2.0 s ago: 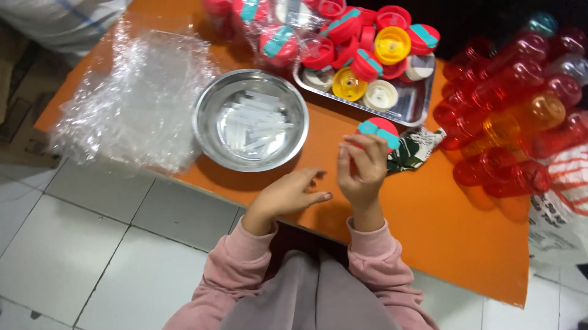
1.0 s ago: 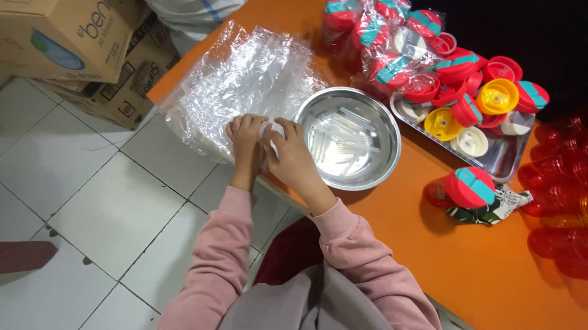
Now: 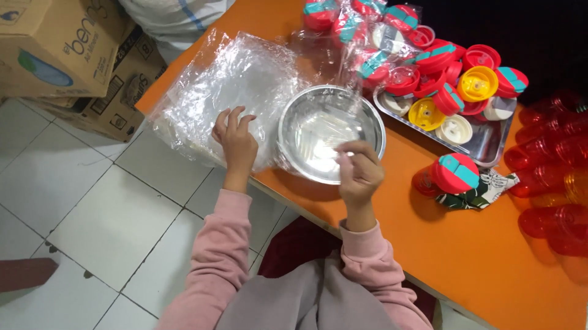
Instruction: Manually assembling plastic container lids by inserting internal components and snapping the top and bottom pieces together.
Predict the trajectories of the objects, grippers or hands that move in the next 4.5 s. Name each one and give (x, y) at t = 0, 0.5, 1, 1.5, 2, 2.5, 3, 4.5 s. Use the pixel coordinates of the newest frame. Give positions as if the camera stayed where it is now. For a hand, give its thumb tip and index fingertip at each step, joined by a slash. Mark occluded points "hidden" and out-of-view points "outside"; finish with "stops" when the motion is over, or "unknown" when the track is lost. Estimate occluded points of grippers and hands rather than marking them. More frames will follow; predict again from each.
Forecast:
red bottle with red and teal lid: (447, 176) (447, 176) (447, 176) (447, 176) (447, 176) (447, 176) (447, 176) (542, 183)
clear plastic bag: (322, 105) (368, 139) (413, 186) (443, 192) (447, 193) (473, 190) (473, 169) (444, 154)
left hand: (242, 132)/(253, 120) (343, 137)/(350, 132) (399, 172)/(392, 175) (420, 198)/(426, 205) (403, 198)/(421, 171) (434, 210)/(430, 159) (451, 161)/(462, 154) (424, 158)/(434, 148)
right hand: (338, 152)/(336, 163) (405, 194)/(395, 206) (467, 218)/(455, 210) (459, 242)/(473, 207) (505, 225)/(500, 246) (526, 207)/(511, 219) (526, 207)/(490, 199) (546, 205)/outside

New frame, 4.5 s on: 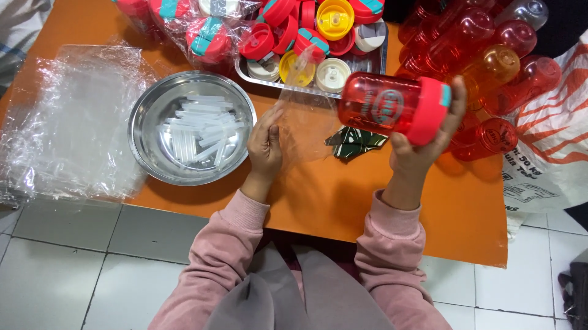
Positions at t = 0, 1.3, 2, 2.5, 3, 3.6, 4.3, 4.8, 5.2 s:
red bottle with red and teal lid: (393, 107) (336, 128) (321, 137) (340, 119) (354, 107) (307, 113) (322, 121) (311, 115) (310, 117)
clear plastic bag: (305, 110) (305, 139) (298, 143) (311, 124) (316, 113) (295, 115) (313, 119) (306, 116) (304, 119)
left hand: (274, 125)/(282, 110) (317, 162)/(301, 114) (327, 163)/(317, 123) (322, 152)/(306, 120) (298, 144)/(286, 126) (291, 116)/(298, 109) (294, 113)/(327, 113) (282, 108)/(312, 109) (283, 112)/(309, 114)
right hand: (390, 132)/(461, 82) (336, 151)/(365, 102) (318, 150)/(339, 111) (344, 130)/(364, 98) (357, 126)/(385, 87) (322, 134)/(361, 105) (314, 162)/(317, 134) (315, 151)/(322, 152) (362, 133)/(363, 135)

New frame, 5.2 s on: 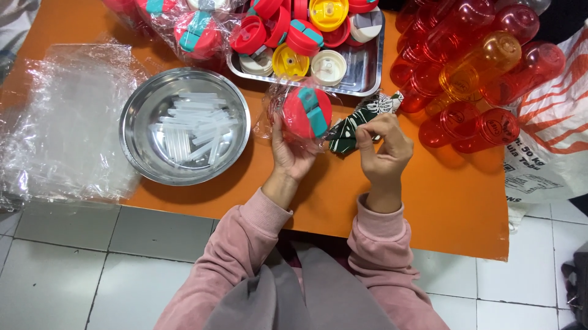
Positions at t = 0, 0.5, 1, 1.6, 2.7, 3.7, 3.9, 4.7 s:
red bottle with red and teal lid: (304, 113) (310, 119) (315, 121) (309, 116) (306, 122) (302, 124) (308, 130) (309, 127)
clear plastic bag: (298, 115) (299, 119) (315, 127) (318, 125) (313, 125) (311, 119) (314, 122) (311, 126)
left hand: (275, 108)/(303, 109) (302, 116)/(321, 115) (316, 121)/(340, 123) (301, 118)/(335, 123) (283, 98)/(281, 87) (289, 71)/(285, 84) (283, 67)/(280, 92) (309, 165)/(305, 94)
right hand: (356, 129)/(358, 131) (320, 146)/(330, 102) (321, 148)/(329, 105) (332, 120)/(333, 115) (325, 161)/(379, 87) (343, 123)/(348, 130) (357, 112)/(357, 113) (317, 144)/(336, 102)

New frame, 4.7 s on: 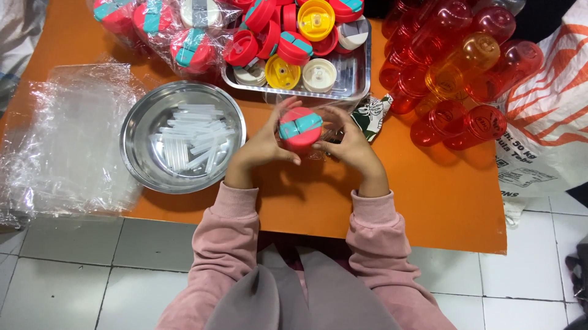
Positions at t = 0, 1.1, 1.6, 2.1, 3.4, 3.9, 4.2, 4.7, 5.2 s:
left hand: (302, 168)/(295, 99) (315, 161)/(287, 92) (317, 158)/(290, 92) (303, 133)/(297, 98) (274, 110)/(281, 108) (267, 108)/(275, 102) (263, 105)/(271, 112) (260, 105)/(268, 105) (268, 108)/(272, 108)
right hand: (310, 147)/(325, 106) (308, 110)/(304, 111) (301, 135)/(300, 115) (310, 139)/(300, 126) (351, 112)/(349, 108) (345, 110)/(345, 101) (346, 113)/(344, 109) (349, 115)/(346, 112) (346, 118)/(341, 116)

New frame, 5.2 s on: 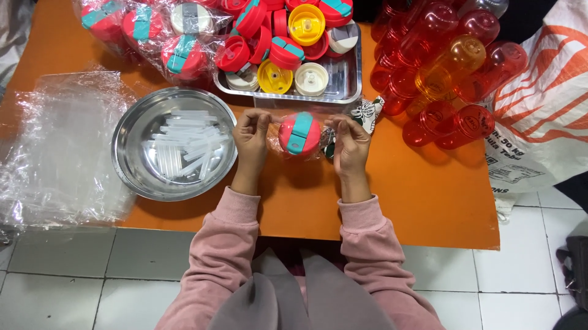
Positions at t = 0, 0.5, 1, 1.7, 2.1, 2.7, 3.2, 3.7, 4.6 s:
red bottle with red and teal lid: (300, 136) (299, 138) (300, 139) (298, 134) (300, 134) (300, 136) (301, 133) (300, 127) (287, 125)
clear plastic bag: (300, 133) (299, 132) (301, 133) (299, 130) (300, 131) (301, 135) (304, 133) (302, 128) (289, 127)
left hand: (265, 114)/(269, 114) (275, 116)/(272, 115) (274, 108)/(274, 112) (265, 99)/(269, 112) (270, 108)/(274, 120) (267, 109)/(274, 120) (299, 152)/(279, 113) (295, 134)/(264, 109) (312, 154)/(267, 115)
right hand: (342, 122)/(338, 120) (334, 122)/(328, 122) (346, 115)/(330, 128) (341, 108)/(328, 127) (337, 113)/(329, 127) (337, 116)/(328, 129) (355, 120)/(332, 128) (320, 131)/(328, 124) (315, 170)/(333, 130)

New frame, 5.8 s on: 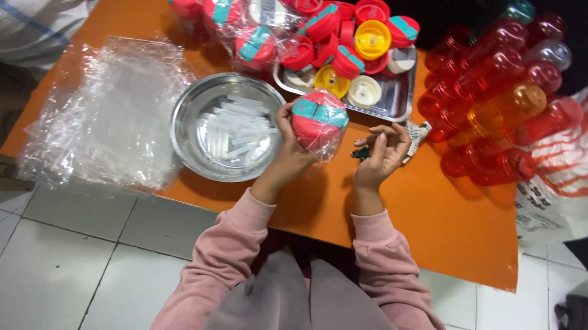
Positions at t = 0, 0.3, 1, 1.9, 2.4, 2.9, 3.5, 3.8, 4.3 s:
red bottle with red and teal lid: (317, 122) (224, 66) (202, 35) (215, 50) (212, 51) (218, 43) stops
clear plastic bag: (318, 125) (227, 68) (204, 36) (216, 50) (213, 51) (218, 43) stops
green and white patterned cloth: (400, 139) (400, 139) (400, 139) (400, 139) (400, 139) (400, 139) (412, 147) (408, 148) (403, 154)
left hand: (334, 153)/(292, 105) (246, 84)/(178, 43) (220, 36)/(160, 14) (227, 54)/(188, 36) (234, 62)/(177, 33) (270, 91)/(245, 60) (399, 167)/(404, 150) (440, 165)/(443, 156) (471, 186)/(466, 150)
right hand: (385, 136)/(395, 125) (311, 84)/(306, 79) (248, 61)/(248, 41) (259, 65)/(251, 50) (257, 71)/(251, 45) (320, 110)/(318, 96) (418, 152)/(415, 146) (489, 164)/(490, 155) (498, 175)/(497, 169)

